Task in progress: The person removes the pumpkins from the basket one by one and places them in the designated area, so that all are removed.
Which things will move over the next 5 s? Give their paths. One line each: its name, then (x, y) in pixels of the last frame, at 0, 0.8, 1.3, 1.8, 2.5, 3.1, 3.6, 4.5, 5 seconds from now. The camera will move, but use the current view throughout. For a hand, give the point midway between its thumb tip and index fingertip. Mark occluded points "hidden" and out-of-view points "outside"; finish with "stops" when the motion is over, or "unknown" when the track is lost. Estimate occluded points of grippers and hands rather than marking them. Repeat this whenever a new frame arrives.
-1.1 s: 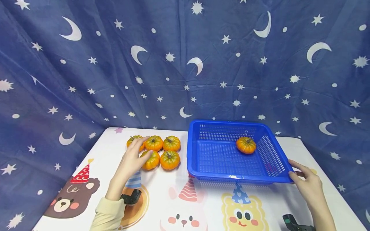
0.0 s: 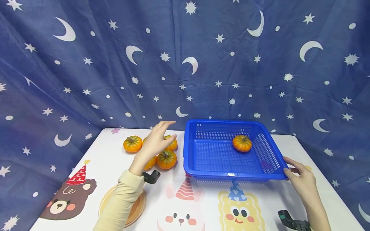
left hand: (175, 129) (200, 118) (217, 116) (230, 118) (242, 127) (248, 133) (248, 136) (247, 142) (248, 143)

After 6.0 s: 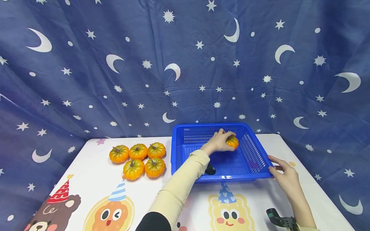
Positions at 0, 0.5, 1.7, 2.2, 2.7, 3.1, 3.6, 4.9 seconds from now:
small orange pumpkin: (231, 142) (227, 139) (210, 140) (199, 143) (185, 148) (170, 151) (155, 159) (126, 157)
left hand: (234, 142) (230, 139) (215, 140) (204, 142) (190, 147) (175, 149) (159, 157) (129, 154)

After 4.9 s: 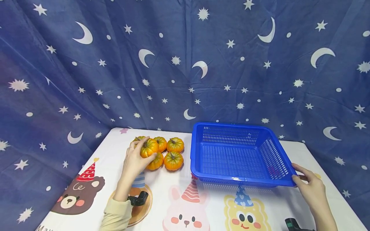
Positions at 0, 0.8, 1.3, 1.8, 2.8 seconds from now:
small orange pumpkin: (149, 148) (138, 150) (136, 153) (136, 154) (136, 158)
left hand: (152, 145) (139, 147) (137, 150) (137, 152) (137, 156)

